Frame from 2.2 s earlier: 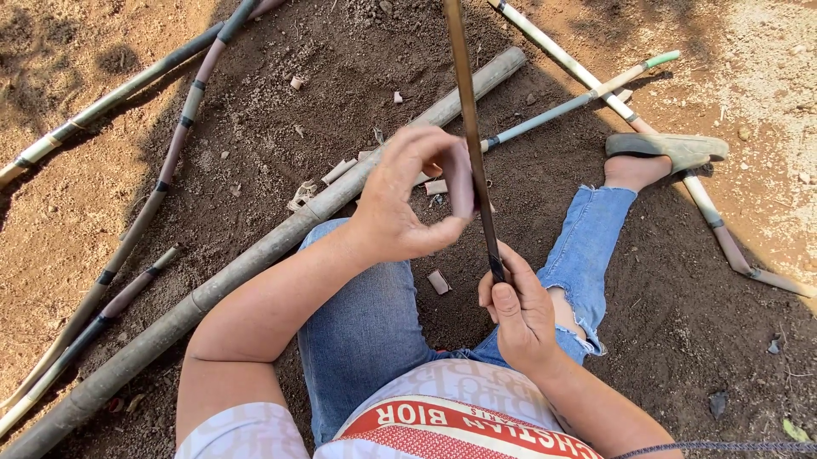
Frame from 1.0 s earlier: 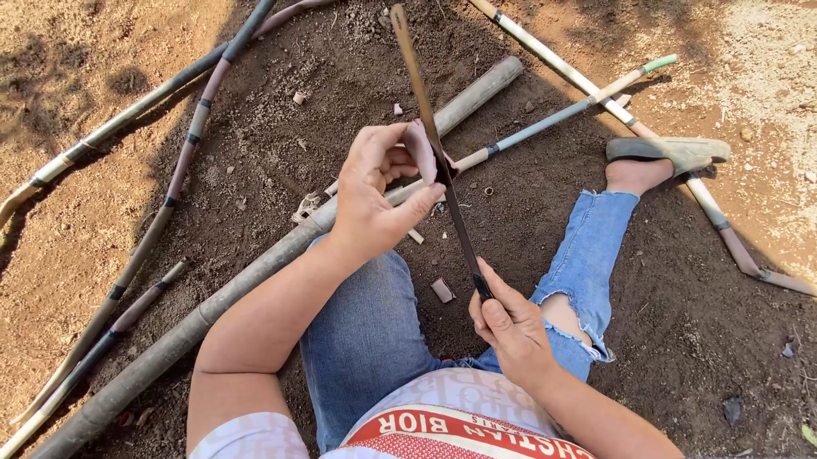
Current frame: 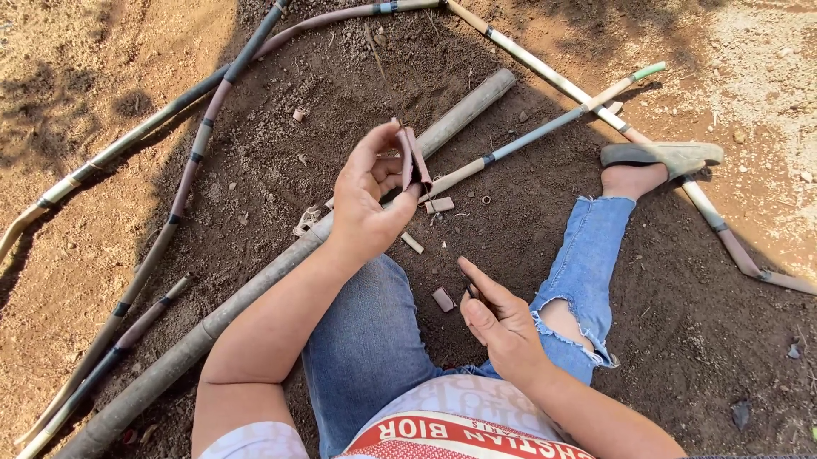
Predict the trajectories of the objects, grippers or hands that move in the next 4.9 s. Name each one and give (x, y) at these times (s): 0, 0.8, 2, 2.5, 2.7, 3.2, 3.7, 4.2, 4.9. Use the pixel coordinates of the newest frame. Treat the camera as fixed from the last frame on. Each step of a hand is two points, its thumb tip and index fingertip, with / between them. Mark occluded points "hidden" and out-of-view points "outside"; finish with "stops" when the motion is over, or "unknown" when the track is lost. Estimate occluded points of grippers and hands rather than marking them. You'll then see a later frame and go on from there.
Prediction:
hacksaw blade with black taped handle: (420, 182) (406, 181) (420, 182) (426, 180) (426, 182) (420, 202) (425, 190) (417, 191) (440, 181)
short pink slit pipe piece: (414, 161) (400, 157) (410, 150) (415, 152) (413, 152) (388, 135) (409, 147) (392, 140) (429, 167)
left hand: (415, 192)/(397, 127) (387, 171)/(374, 162) (418, 197)/(388, 119) (425, 198)/(397, 121) (423, 191)/(396, 120) (397, 165)/(374, 108) (414, 181)/(392, 125) (403, 173)/(375, 117) (433, 206)/(414, 146)
right hand: (469, 307)/(462, 264) (460, 305)/(453, 263) (475, 300)/(459, 259) (476, 301)/(461, 260) (478, 303)/(461, 260) (483, 313)/(464, 276) (485, 307)/(466, 270) (482, 307)/(465, 271) (491, 301)/(475, 261)

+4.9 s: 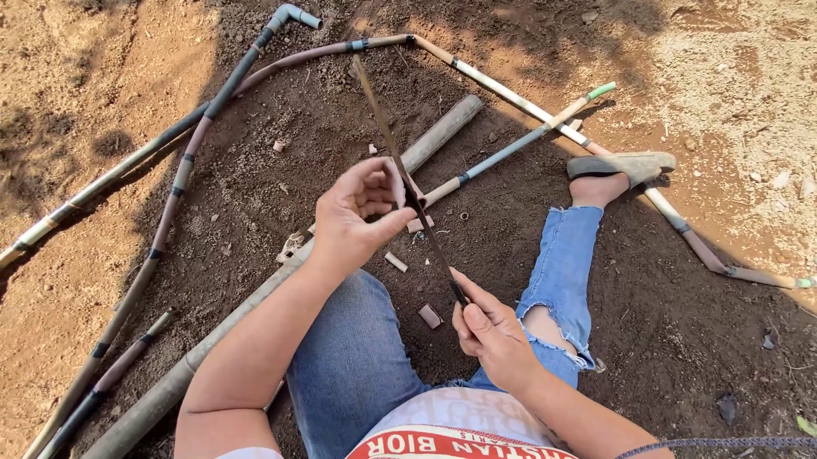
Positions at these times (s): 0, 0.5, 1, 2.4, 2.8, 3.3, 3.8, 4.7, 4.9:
hacksaw blade with black taped handle: (414, 196) (430, 182) (425, 192) (422, 192) (426, 196) (430, 188) (422, 184) (416, 235) (416, 232)
short pink slit pipe piece: (402, 184) (422, 198) (405, 202) (420, 231) (425, 248) (431, 253) (436, 254) (359, 186) (361, 184)
left hand: (408, 219)/(387, 164) (428, 238)/(414, 174) (385, 184)/(398, 187) (401, 217)/(402, 223) (410, 234)/(411, 242) (420, 233)/(424, 240) (415, 254)/(428, 246) (329, 171)/(348, 179) (332, 171)/(349, 183)
right hand: (468, 308)/(451, 271) (480, 305)/(462, 267) (482, 310)/(462, 277) (481, 319)/(451, 286) (487, 323)/(454, 292) (484, 315)/(460, 279) (475, 314)/(457, 272) (485, 329)/(485, 285) (488, 332)/(480, 293)

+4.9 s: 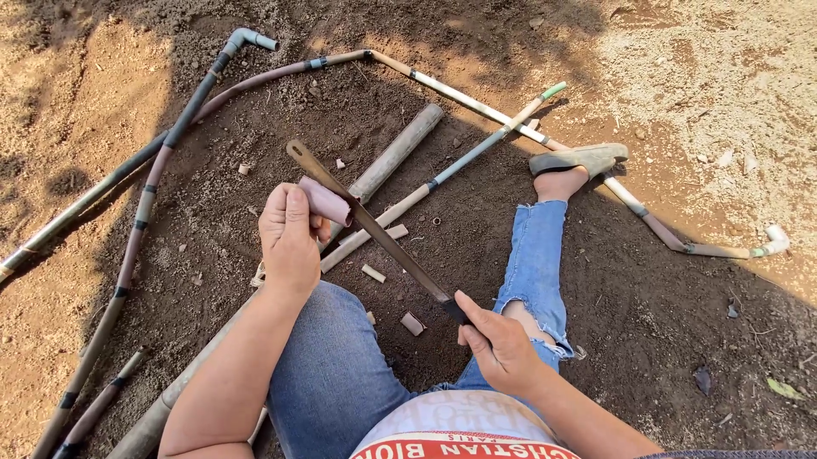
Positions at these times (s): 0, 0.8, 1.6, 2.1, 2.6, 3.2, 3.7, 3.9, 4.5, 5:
hacksaw blade with black taped handle: (388, 242) (381, 228) (371, 207) (370, 213) (383, 202) (393, 193) (382, 200) (380, 199) (354, 217) (369, 207)
short pink slit pipe piece: (327, 201) (344, 216) (357, 223) (352, 223) (378, 239) (398, 256) (379, 239) (382, 238) (338, 220) (370, 244)
left hand: (297, 191)/(315, 202) (316, 201)/(331, 215) (329, 211)/(345, 221) (323, 214)/(341, 218) (356, 224)/(373, 233) (381, 242)/(381, 257) (359, 233)/(374, 237) (362, 233)/(362, 247) (307, 210)/(323, 220) (354, 224)/(364, 243)
right hand: (468, 332)/(455, 295) (445, 348)/(437, 298) (433, 337)/(428, 285) (436, 337)/(430, 290) (436, 326)/(435, 275) (437, 320)/(440, 267) (436, 325)/(435, 275) (435, 324)/(433, 275) (422, 335)/(413, 285) (422, 327)/(420, 272)

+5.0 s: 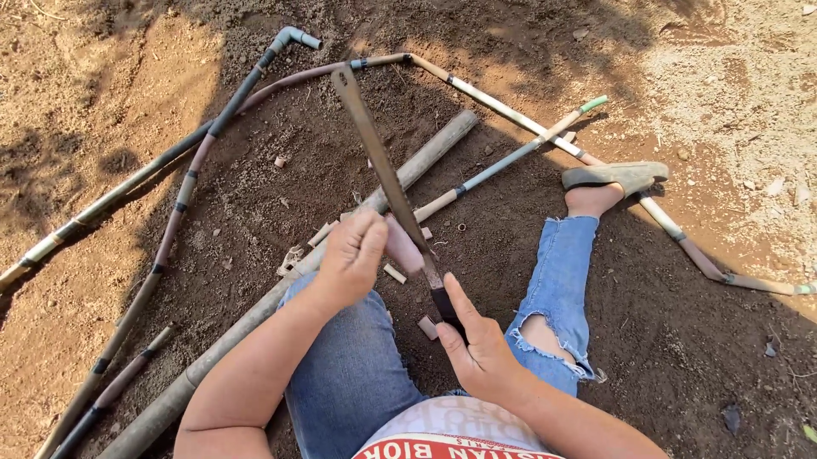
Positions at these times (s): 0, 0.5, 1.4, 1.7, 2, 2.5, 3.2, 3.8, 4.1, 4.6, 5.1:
hacksaw blade with black taped handle: (402, 210) (400, 223) (394, 235) (394, 243) (397, 245) (410, 219) (392, 223) (382, 255) (385, 253) (387, 262) (402, 251)
short pink slit pipe piece: (401, 245) (397, 245) (379, 223) (370, 212) (376, 221) (410, 253) (390, 243) (343, 205) (337, 203) (326, 196) (338, 190)
left hand: (388, 224)/(395, 244) (378, 225)/(394, 248) (357, 204)/(369, 222) (350, 198)/(365, 218) (352, 204)/(366, 224) (396, 232)/(402, 251) (371, 222)/(380, 240) (315, 195)/(321, 202) (333, 205)/(319, 186) (316, 192)/(308, 162) (351, 204)/(317, 159)
right hand: (444, 332)/(447, 277) (432, 343)/(427, 301) (427, 345)/(410, 317) (428, 346)/(411, 323) (428, 350)/(410, 332) (432, 336)/(416, 319) (424, 340)/(405, 326) (423, 361)/(405, 348) (421, 363)/(406, 346) (421, 379)/(408, 356) (436, 365)/(421, 339)

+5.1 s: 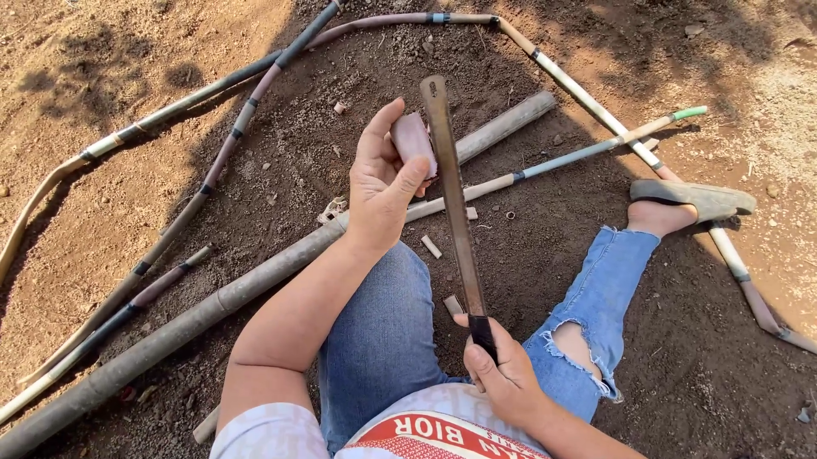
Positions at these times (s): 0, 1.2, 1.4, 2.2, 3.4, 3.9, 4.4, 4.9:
hacksaw blade with black taped handle: (458, 223) (474, 220) (468, 220) (465, 217) (467, 185) (453, 178) (473, 172) (496, 163)
short pink slit pipe piece: (414, 145) (446, 166) (443, 164) (447, 160) (445, 162) (441, 168) (464, 186) (487, 214)
left hand: (425, 164)/(397, 105) (458, 204)/(427, 125) (451, 206)/(427, 135) (456, 198)/(438, 131) (461, 199)/(435, 135) (449, 204)/(431, 145) (468, 226)/(461, 164) (489, 257)/(491, 189)
right hand: (471, 347)/(458, 317) (475, 341)/(466, 307) (474, 342)/(469, 304) (479, 338)/(479, 297) (495, 324)/(501, 278) (482, 323)/(487, 271) (488, 310)/(500, 256) (490, 306)/(517, 248)

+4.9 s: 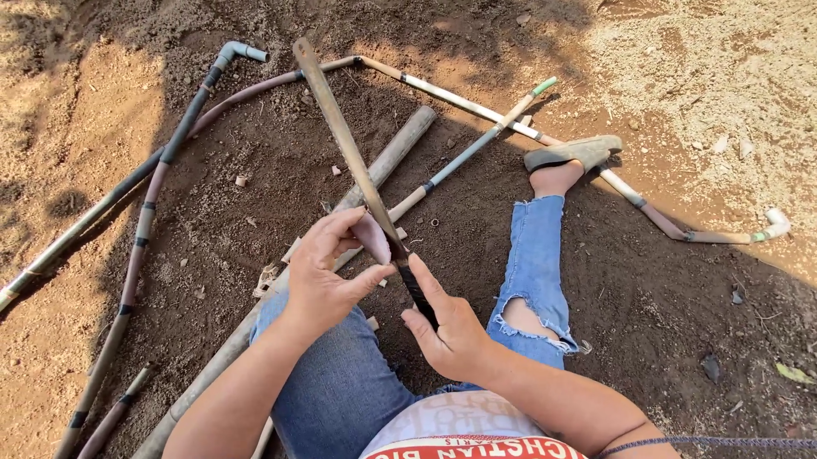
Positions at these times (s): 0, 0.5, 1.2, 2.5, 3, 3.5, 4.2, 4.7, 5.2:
hacksaw blade with black taped handle: (369, 191) (374, 195) (372, 206) (375, 207) (376, 203) (373, 203) (375, 209) stops
short pink slit pipe piece: (373, 237) (379, 233) (387, 244) (388, 251) (396, 259) (389, 252) (391, 259) (368, 240) (367, 240)
left hand: (390, 274)/(367, 215) (388, 273)/(367, 212) (371, 237)/(378, 236) (371, 238)/(376, 243) (374, 245)/(383, 252) (367, 238)/(376, 245) (370, 245)/(376, 257) (345, 227)/(356, 229) (358, 234)/(363, 231)
right hand: (412, 317)/(414, 257) (413, 326)/(419, 261) (417, 317)/(421, 260) (424, 321)/(425, 268) (421, 315)/(424, 260) (418, 318)/(420, 260) (418, 324)/(422, 265) (418, 328)/(424, 271) (420, 330)/(428, 273)

